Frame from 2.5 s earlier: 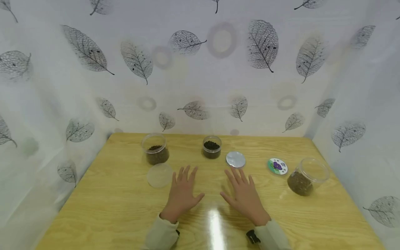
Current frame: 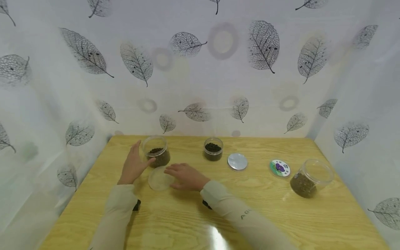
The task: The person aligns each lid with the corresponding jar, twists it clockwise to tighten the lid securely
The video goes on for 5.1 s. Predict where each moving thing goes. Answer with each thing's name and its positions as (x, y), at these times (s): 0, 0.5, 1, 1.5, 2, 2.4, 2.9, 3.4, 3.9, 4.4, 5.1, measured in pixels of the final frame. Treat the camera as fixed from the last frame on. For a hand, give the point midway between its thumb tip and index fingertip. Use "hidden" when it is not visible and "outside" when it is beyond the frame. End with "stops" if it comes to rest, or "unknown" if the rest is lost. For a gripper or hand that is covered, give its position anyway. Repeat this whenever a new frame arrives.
clear plastic jar with dark brown contents: (157, 152) (157, 152) (156, 152) (157, 153) (157, 153) (157, 153) (158, 153) (158, 153) (158, 155) (161, 159) (169, 169)
translucent plastic lid: (161, 178) (161, 178) (161, 179) (170, 180) (171, 181) (171, 181) (171, 182) (171, 182) (175, 181) (184, 183) (199, 185)
left hand: (147, 150) (150, 150) (150, 150) (151, 151) (152, 152) (152, 152) (152, 150) (154, 150) (155, 151) (158, 157) (167, 168)
right hand: (167, 179) (164, 185) (168, 186) (176, 188) (169, 184) (165, 185) (165, 186) (165, 187) (169, 184) (179, 184) (193, 187)

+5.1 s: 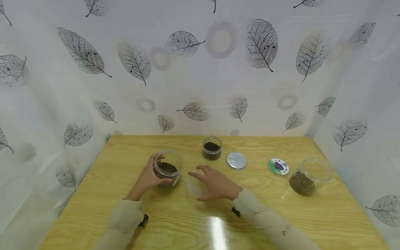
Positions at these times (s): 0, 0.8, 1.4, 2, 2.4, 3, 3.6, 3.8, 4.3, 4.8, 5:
clear plastic jar with dark brown contents: (168, 169) (180, 178) (189, 184) (195, 184) stops
translucent plastic lid: (198, 185) (215, 184) (216, 182) (208, 182) (207, 181) (205, 182) stops
left hand: (166, 167) (180, 177) (189, 184) (195, 185) (195, 185) (195, 184) (191, 189) stops
right hand: (192, 186) (211, 184) (212, 182) (203, 182) (201, 183) (200, 184) (201, 184) (202, 185) stops

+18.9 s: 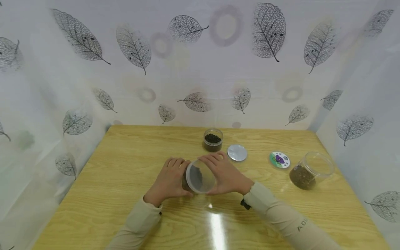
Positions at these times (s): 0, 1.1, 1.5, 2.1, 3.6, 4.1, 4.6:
clear plastic jar with dark brown contents: (196, 178) (196, 177) (195, 177) (194, 176) (177, 163) (168, 153) (165, 150)
translucent plastic lid: (201, 176) (201, 175) (200, 174) (197, 174) (177, 156) (168, 146) (165, 143)
left hand: (191, 180) (191, 179) (191, 179) (189, 179) (171, 165) (163, 156) (161, 152)
right hand: (201, 177) (202, 176) (202, 176) (205, 174) (187, 160) (178, 150) (174, 145)

